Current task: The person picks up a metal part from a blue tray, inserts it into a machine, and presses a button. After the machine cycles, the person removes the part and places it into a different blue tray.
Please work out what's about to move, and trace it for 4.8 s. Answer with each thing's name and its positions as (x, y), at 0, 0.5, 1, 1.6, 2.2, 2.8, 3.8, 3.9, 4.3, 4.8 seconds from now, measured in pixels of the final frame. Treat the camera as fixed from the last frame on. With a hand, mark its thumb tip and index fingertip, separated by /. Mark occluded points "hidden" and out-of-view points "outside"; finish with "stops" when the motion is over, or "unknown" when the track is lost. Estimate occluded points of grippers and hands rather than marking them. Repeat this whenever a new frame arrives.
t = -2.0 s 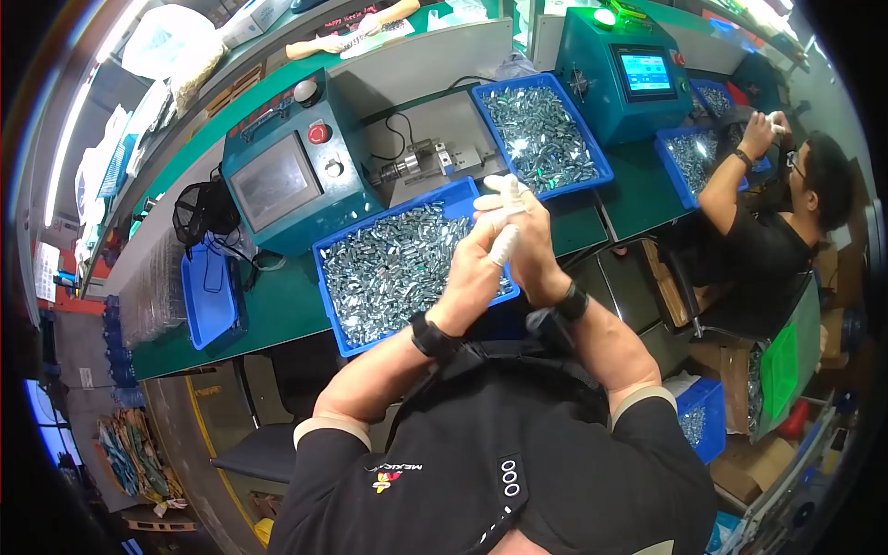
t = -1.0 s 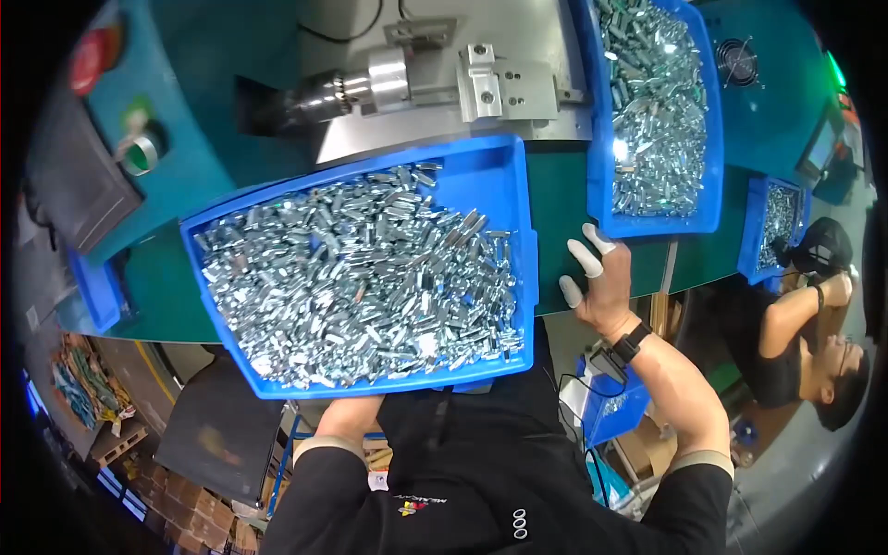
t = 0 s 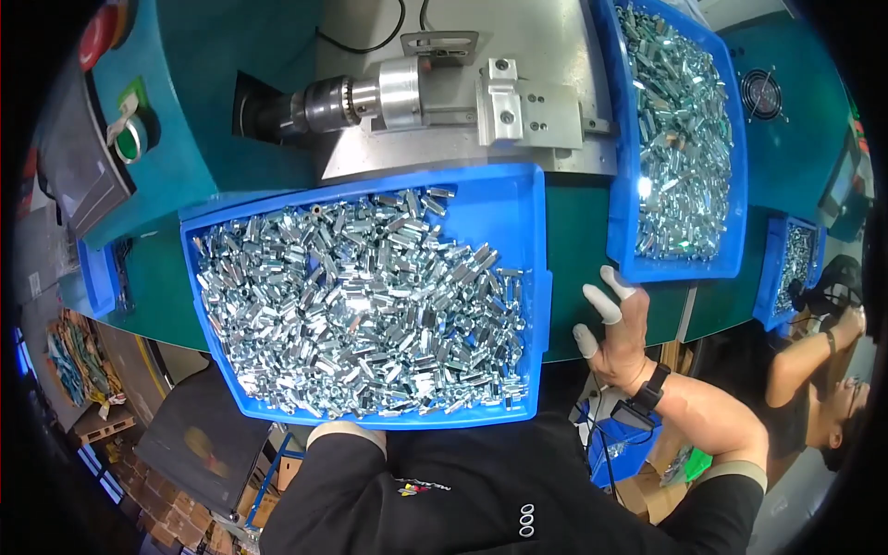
left hand: (453, 286)/(456, 268) (457, 315)/(463, 298) (445, 323)/(443, 306) (486, 347)/(486, 322) (468, 325)/(471, 297) (440, 311)/(437, 284) (408, 398)/(404, 371) (413, 423)/(412, 396) (305, 410)/(274, 388) (301, 352)/(256, 319)
right hand: (579, 327)/(591, 289) (590, 294)/(599, 276) (591, 273)/(597, 265) (592, 273)/(598, 265) (593, 291)/(598, 283) (602, 311)/(609, 293) (597, 286)/(602, 283) (600, 294)/(604, 290) stops

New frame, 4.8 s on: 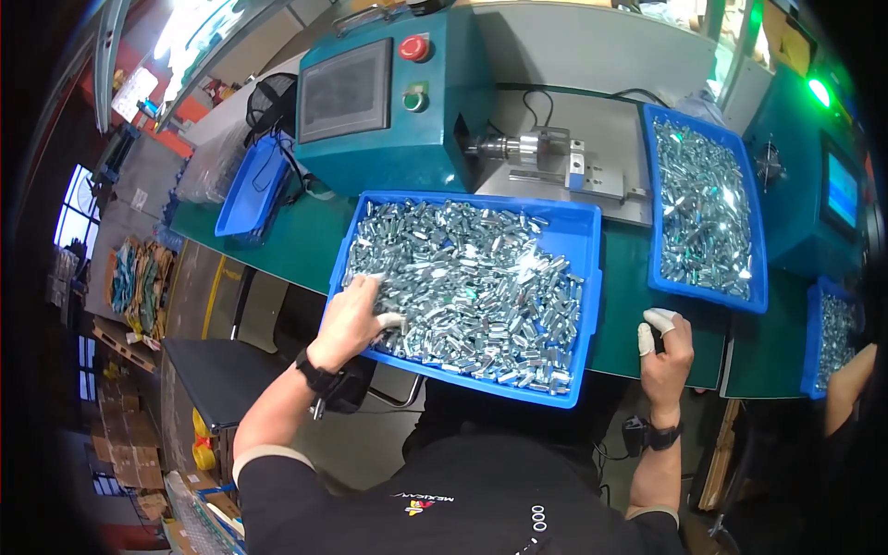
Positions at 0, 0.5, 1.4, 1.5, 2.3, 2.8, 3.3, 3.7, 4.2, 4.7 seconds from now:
small silver metal part: hidden hidden hidden hidden hidden hidden hidden (594, 271) (576, 294) (605, 307)
left hand: (397, 320)/(380, 278) (448, 290)/(444, 245) (472, 308)/(472, 241) (433, 320)/(439, 251) (464, 319)/(453, 244) (472, 284)/(468, 240) (487, 224)/(487, 208) (505, 241)/(506, 229) (449, 169)/(451, 146) (411, 59)/(402, 42)
right hand: (645, 325)/(651, 313) (522, 351)/(513, 297) (526, 304)/(514, 266) (528, 323)/(513, 276) (510, 304)/(482, 269) (585, 302)/(590, 266) (591, 306)/(600, 274) (589, 291)/(595, 262) (579, 295)/(583, 289) (615, 311)/(619, 304)

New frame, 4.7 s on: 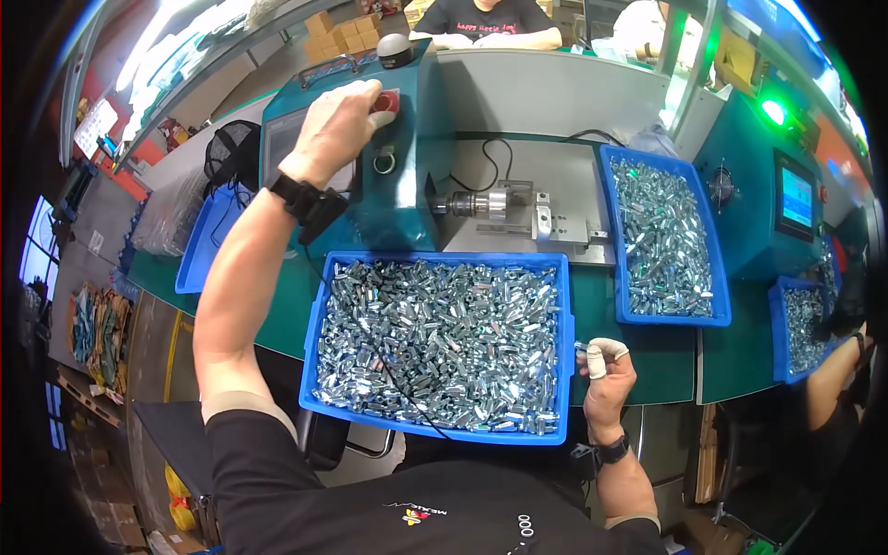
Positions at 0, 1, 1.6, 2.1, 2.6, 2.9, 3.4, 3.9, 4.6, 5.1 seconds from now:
left hand: (384, 113)/(375, 94) (373, 205)/(386, 169) (365, 197)/(385, 164) (431, 346)/(451, 322) (435, 345)/(451, 325) (436, 344)/(452, 324) (450, 341)/(466, 327) (428, 333)/(441, 319) stops

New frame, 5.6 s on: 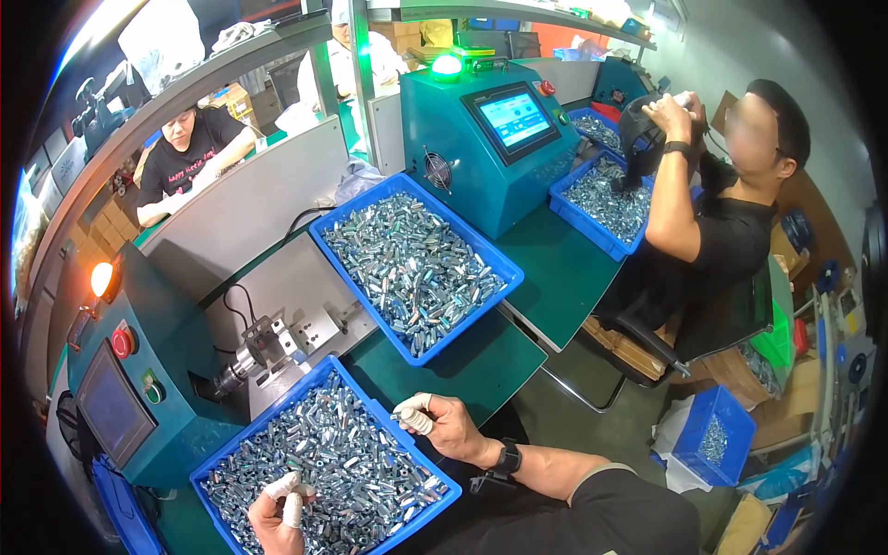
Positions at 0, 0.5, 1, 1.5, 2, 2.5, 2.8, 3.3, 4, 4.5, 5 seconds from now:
small silver metal part: (395, 416) (397, 414) (396, 415) (408, 403) (417, 399) (416, 395) (410, 390) (412, 391) (378, 330) (295, 310) (290, 319)
left hand: (291, 490)/(291, 475) (294, 495)/(293, 475) (294, 493)/(295, 477) (308, 494)/(308, 475) (311, 495)/(309, 475) (314, 498)/(312, 477) (315, 497)/(314, 478) (314, 491)/(314, 473) (291, 505)/(289, 486) (303, 514)/(298, 496) (302, 514)/(299, 495)
right hand: (402, 416)/(396, 414) (402, 416)/(396, 412) (402, 417)/(397, 412) (415, 407)/(410, 396) (422, 402)/(417, 389) (422, 401)/(420, 389) (415, 400)/(417, 384) (415, 398)/(418, 384) (384, 339)/(379, 326) (304, 312)/(301, 305) (301, 319)/(293, 315)

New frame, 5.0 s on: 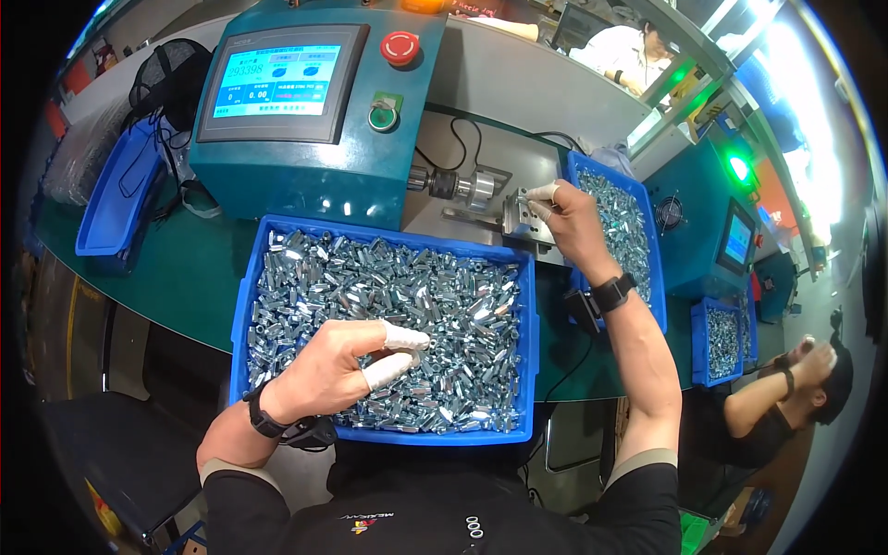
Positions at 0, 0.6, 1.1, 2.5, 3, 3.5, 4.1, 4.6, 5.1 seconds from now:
sliding metal fixture block: (518, 216) (515, 215) (511, 216) (516, 211) (516, 211) (513, 211) (503, 209) (497, 207) (492, 205)
left hand: (404, 358)/(424, 339) (399, 361)/(420, 342) (401, 372)/(419, 350) (367, 178)/(380, 123) (364, 173)/(381, 119) (363, 293)/(368, 247) (380, 318)/(392, 281) (386, 321)/(398, 288) (387, 326)/(398, 290)
right hand: (532, 206)/(529, 196) (529, 218)/(527, 200) (523, 221)/(529, 199) (555, 266)/(556, 239) (530, 236)/(531, 213) (511, 243)/(519, 214) (498, 236)/(507, 204) (491, 234)/(499, 201) (485, 231)/(492, 199)

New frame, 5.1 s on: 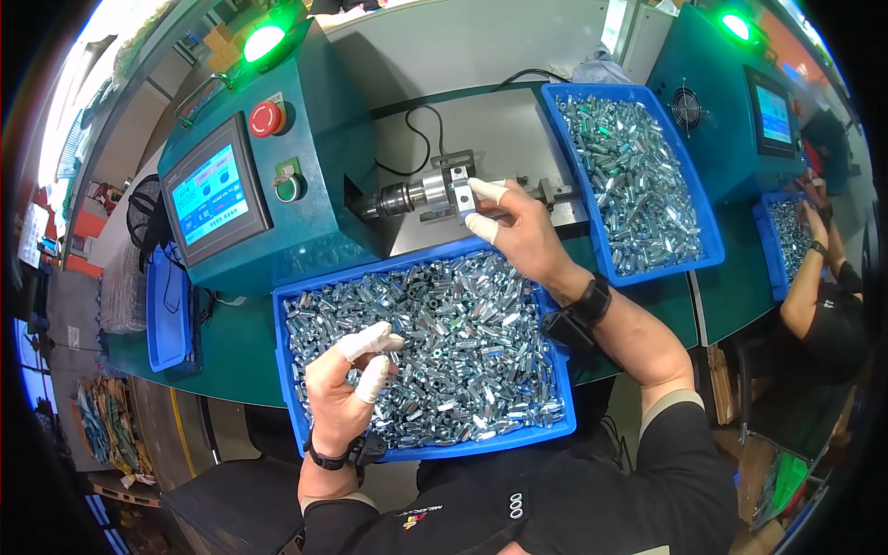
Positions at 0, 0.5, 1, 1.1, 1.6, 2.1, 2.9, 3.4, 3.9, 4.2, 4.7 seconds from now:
sliding metal fixture block: (462, 194) (459, 193) (457, 193) (456, 194) (488, 191) stops
small silver metal part: hidden hidden hidden hidden hidden hidden (490, 266) (488, 164) (487, 165) (485, 165) (484, 172)
left hand: (386, 361)/(382, 328) (385, 359)/(387, 328) (386, 360)/(388, 330) (386, 360)/(390, 330) (385, 365)/(388, 336) (391, 361)/(395, 330) stops
right hand: (470, 222)/(467, 183) (466, 224)/(464, 183) (464, 224)/(461, 185) (466, 224)/(463, 184) (492, 179)/(502, 152) (498, 158)/(506, 117) (518, 286)/(511, 269) (494, 160)/(494, 156) (495, 169)/(493, 163) (497, 171)/(494, 162) (498, 192)/(497, 171)

